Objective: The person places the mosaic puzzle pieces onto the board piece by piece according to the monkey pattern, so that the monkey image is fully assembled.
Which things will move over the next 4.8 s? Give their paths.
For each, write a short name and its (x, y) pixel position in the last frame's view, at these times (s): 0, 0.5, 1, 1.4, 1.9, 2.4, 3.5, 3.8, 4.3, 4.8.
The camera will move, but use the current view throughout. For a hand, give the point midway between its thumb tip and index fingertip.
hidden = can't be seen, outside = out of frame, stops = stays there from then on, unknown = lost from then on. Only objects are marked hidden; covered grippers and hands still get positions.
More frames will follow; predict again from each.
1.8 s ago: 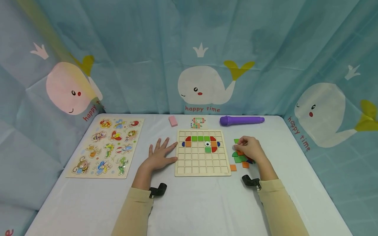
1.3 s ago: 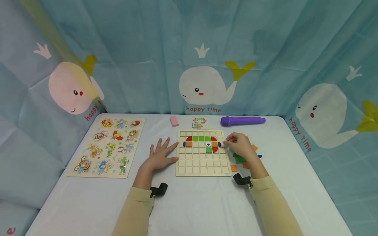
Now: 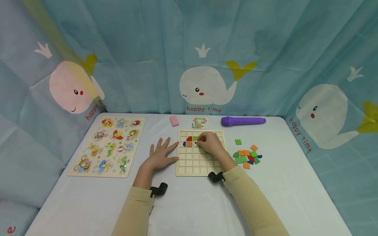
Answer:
green square tile: (239, 142) (239, 142) (239, 142) (239, 142) (238, 141) (238, 141) (231, 141) (225, 142) (213, 145) (202, 148)
right hand: (193, 143) (190, 144) (192, 145) (201, 144) (219, 144) (234, 141) (230, 143) (223, 142) (211, 145) (200, 147)

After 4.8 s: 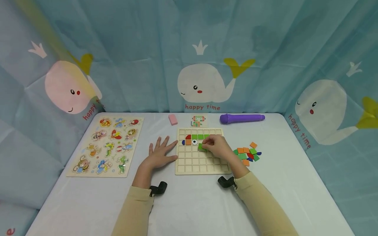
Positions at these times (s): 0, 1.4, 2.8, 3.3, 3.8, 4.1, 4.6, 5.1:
red quarter-circle tile: (250, 156) (250, 156) hidden (250, 156) (250, 155) (248, 152) (240, 145) (228, 146)
right hand: (199, 146) (194, 147) (237, 149) (248, 155) (246, 155) (246, 154) (237, 148) (225, 146)

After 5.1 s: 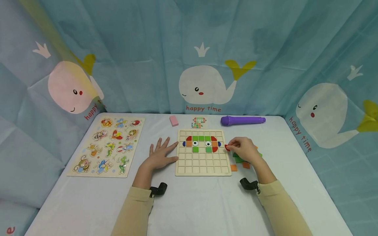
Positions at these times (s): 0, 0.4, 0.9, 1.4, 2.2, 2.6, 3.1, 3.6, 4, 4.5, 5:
red quarter-circle tile: (228, 147) (216, 147) (207, 147) (198, 147) (189, 148) stops
right hand: (225, 148) (215, 147) (204, 147) (194, 147) (185, 148) (185, 150) (185, 150) (198, 146) (213, 144) (230, 141) (245, 141)

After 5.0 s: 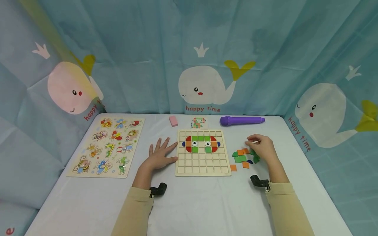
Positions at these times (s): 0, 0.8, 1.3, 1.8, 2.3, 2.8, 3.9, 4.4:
orange square tile: hidden (253, 147) (252, 146) (247, 143) (235, 143) (224, 146) (201, 151) (196, 154)
right hand: (245, 141) (250, 145) (250, 147) (245, 144) (233, 144) (222, 145) (198, 150) (193, 153)

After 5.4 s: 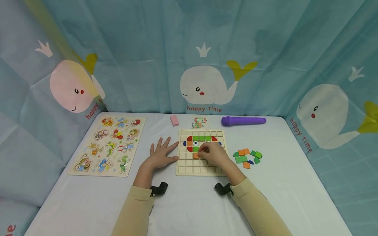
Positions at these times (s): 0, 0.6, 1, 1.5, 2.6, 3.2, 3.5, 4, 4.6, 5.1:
orange square tile: (246, 151) (246, 151) hidden hidden (246, 151) (246, 150) (241, 146) (227, 149) (214, 151) (206, 152)
right hand: (195, 154) (210, 148) (222, 147) (240, 148) (244, 151) (246, 152) (240, 149) (225, 150) (212, 151) (203, 152)

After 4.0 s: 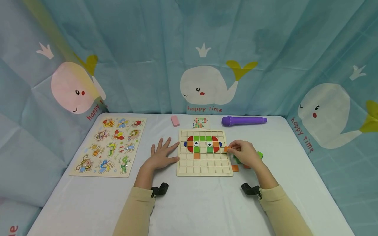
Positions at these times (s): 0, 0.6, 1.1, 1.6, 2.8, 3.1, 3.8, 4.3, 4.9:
orange square tile: (227, 149) (215, 151) (207, 153) (203, 154) stops
right hand: (225, 150) (212, 151) (204, 152) (200, 154) (218, 152) (225, 151) (237, 151) stops

